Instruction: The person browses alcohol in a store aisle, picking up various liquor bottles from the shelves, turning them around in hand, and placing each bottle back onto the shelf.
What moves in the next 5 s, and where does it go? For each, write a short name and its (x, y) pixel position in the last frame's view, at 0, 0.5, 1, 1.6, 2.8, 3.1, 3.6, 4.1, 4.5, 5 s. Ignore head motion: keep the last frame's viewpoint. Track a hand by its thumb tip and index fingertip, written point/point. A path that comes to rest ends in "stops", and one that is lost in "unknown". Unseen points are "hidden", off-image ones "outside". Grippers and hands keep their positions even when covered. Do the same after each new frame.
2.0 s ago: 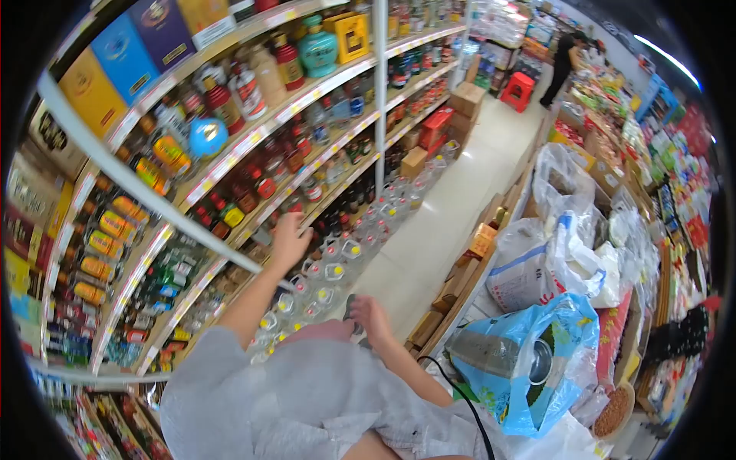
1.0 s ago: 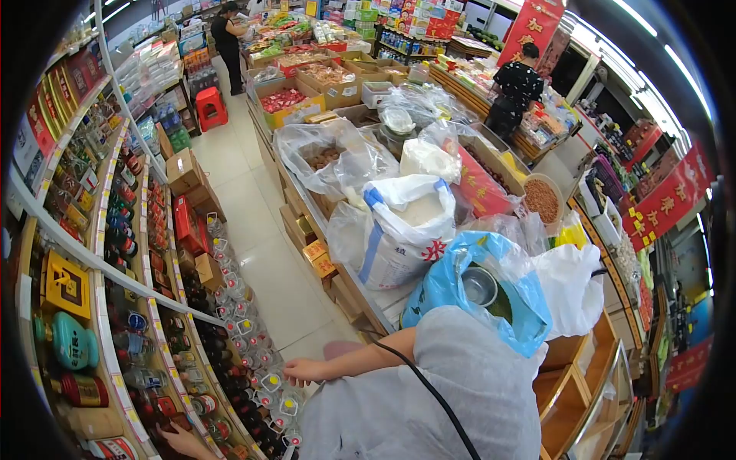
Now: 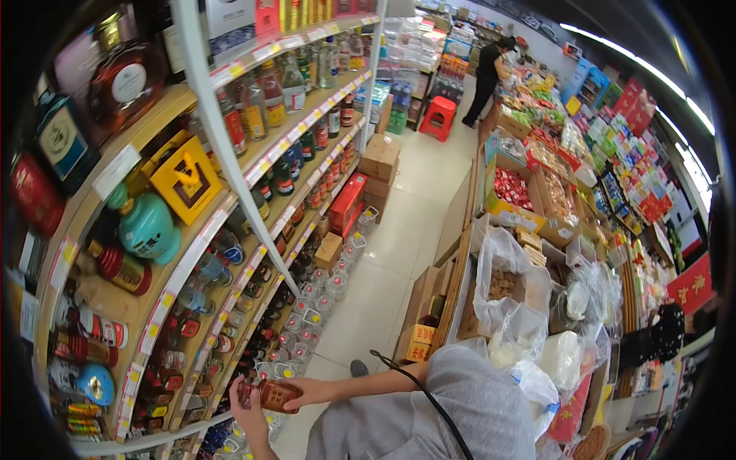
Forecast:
small flat amber liquor bottle: (271, 396) (261, 437) (263, 450) (263, 443) (260, 422) (213, 437) (228, 438) (234, 440) (237, 434) (234, 432)
left hand: (255, 391)/(242, 378) (224, 425)/(231, 419) (219, 437)/(236, 438) (233, 430)/(241, 419) (264, 424)/(235, 413) (233, 429)/(207, 418) (217, 449)/(215, 429) (224, 446)/(224, 431) (237, 439)/(233, 429) (245, 434)/(219, 427)
right hand: (285, 406)/(275, 393) (264, 442)/(260, 452) (252, 448)/outside (250, 433)/(246, 456) (256, 412)/(249, 413) (219, 439)/(199, 415) (241, 447)/(219, 421) (241, 445)/(227, 428) (245, 434)/(236, 423) (243, 432)/(231, 419)

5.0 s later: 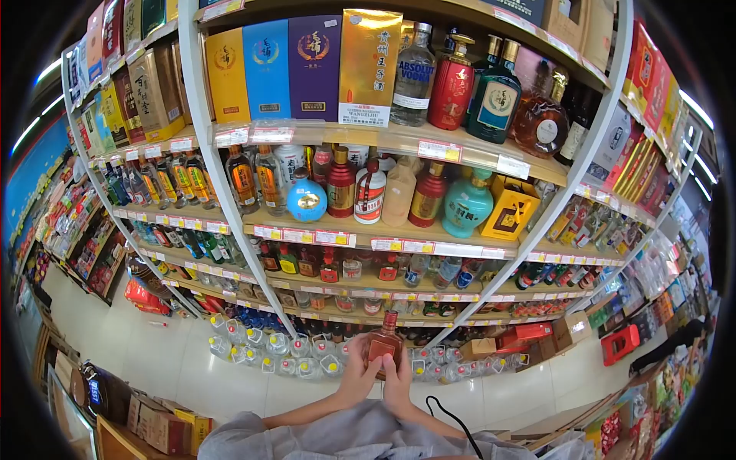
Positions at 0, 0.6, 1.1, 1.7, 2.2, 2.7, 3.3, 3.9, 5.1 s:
small flat amber liquor bottle: (384, 348) (369, 343) (376, 356) (382, 347) (382, 344) (378, 355) (372, 330) (375, 273) (390, 275)
left hand: (381, 358)/(369, 334) (383, 358)/(369, 336) (362, 345)/(383, 347) (363, 323)/(393, 328) (377, 346)/(377, 325) (365, 355)/(374, 340) (381, 339)/(381, 324) (382, 276)/(374, 261) (381, 288)/(375, 273)
right hand: (387, 356)/(387, 341) (377, 367)/(383, 335) (378, 359)/(382, 339) (392, 360)/(389, 345) (397, 352)/(412, 328) (402, 348)/(390, 347) (397, 362)/(376, 371) (415, 379)/(403, 380) (444, 394)/(433, 393)

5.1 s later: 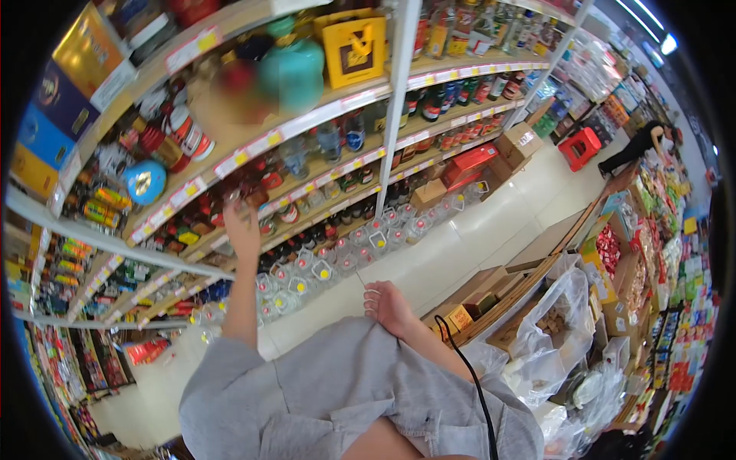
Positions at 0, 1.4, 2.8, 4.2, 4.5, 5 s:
left hand: (252, 209)/(237, 200) (481, 188)/(479, 188) (511, 123)/(503, 120) (529, 120)/(512, 110) (533, 126)/(518, 115) (536, 124)/(520, 114)
right hand: (378, 284)/(366, 288) (479, 188)/(469, 190) (502, 133)/(497, 133) (519, 123)/(512, 114) (523, 131)/(515, 120) (527, 127)/(519, 113)

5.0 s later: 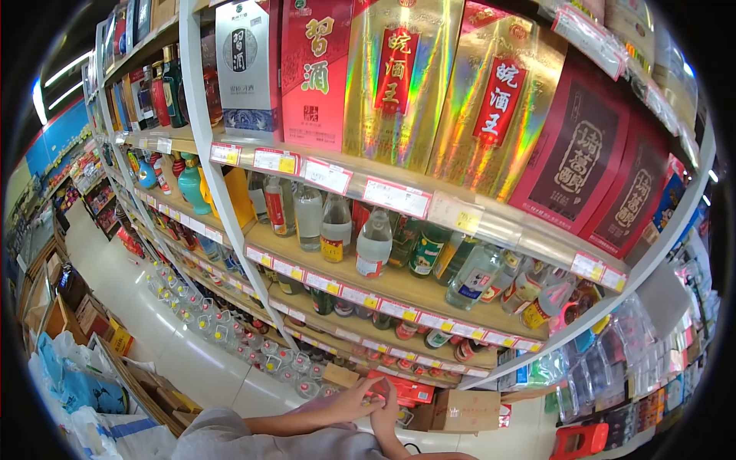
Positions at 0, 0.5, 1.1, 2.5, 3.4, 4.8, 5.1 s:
left hand: (382, 406)/(381, 379) (382, 404)/(381, 377) (375, 407)/(373, 380) (390, 414)/(385, 384) (388, 418)/(386, 387) (390, 411)/(388, 389) (378, 292)/(356, 265)

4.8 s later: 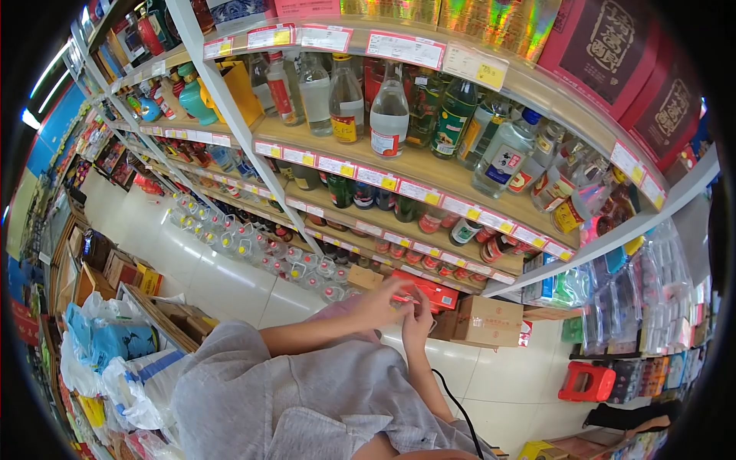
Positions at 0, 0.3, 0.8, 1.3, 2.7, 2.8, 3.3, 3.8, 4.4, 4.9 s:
clear round bottle with white and red label: (389, 115) (389, 115) (392, 116) (418, 126) (443, 142) stops
clear flat bottle with red label and silver cap: (373, 80) (373, 80) (373, 80) (373, 80) (373, 80) (373, 80) (373, 95) (368, 96) (364, 128) (399, 251)
left hand: (410, 311)/(409, 286) (394, 165)/(368, 135) (399, 153)/(370, 125) (423, 168)/(396, 136) (333, 178)/(333, 158) (324, 186)/(326, 168) (295, 175)/(298, 158) (320, 167)/(319, 140) (337, 180)/(326, 128) (369, 286)/(380, 257)
right hand: (411, 304)/(415, 289) (406, 308)/(412, 290) (401, 315)/(406, 299) (405, 315)/(410, 300) (376, 98)/(388, 87) (374, 77)/(389, 70) (373, 45)/(384, 34) (364, 60)/(384, 62) (363, 95)/(386, 87) (455, 204)/(463, 190)

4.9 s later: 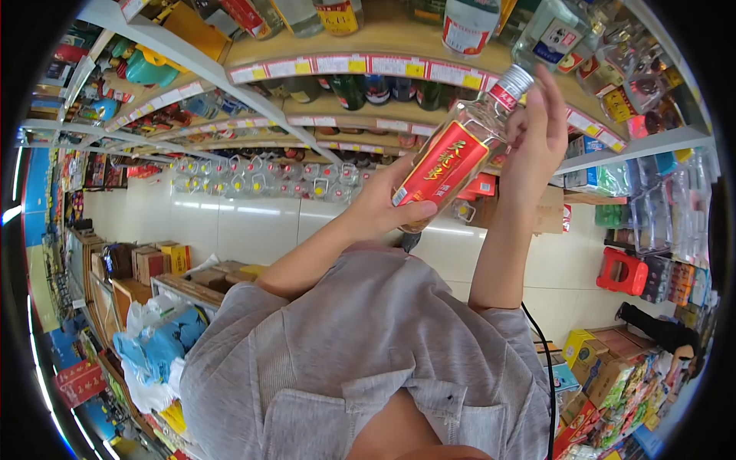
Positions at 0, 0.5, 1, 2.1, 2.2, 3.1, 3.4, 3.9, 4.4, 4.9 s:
clear flat bottle with red label and silver cap: (455, 153) (490, 190) (519, 217) (478, 239) (477, 234) (484, 190) (487, 185) (498, 180) stops
left hand: (434, 208)/(433, 164) (457, 205)/(520, 265) (509, 283)/(521, 267) (441, 277)/(481, 280) (439, 265)/(480, 272) (443, 205)/(487, 223) (446, 203)/(495, 221) (462, 199)/(510, 218) (461, 199)/(509, 217) (456, 203)/(507, 217)
right hand: (531, 91)/(530, 72) (560, 225)/(505, 146) (565, 255)/(557, 216) (513, 274)/(498, 242) (510, 259)/(496, 231) (518, 186)/(494, 170) (526, 188)/(501, 162) (551, 195)/(524, 152) (550, 195)/(512, 143) (552, 196)/(517, 140)

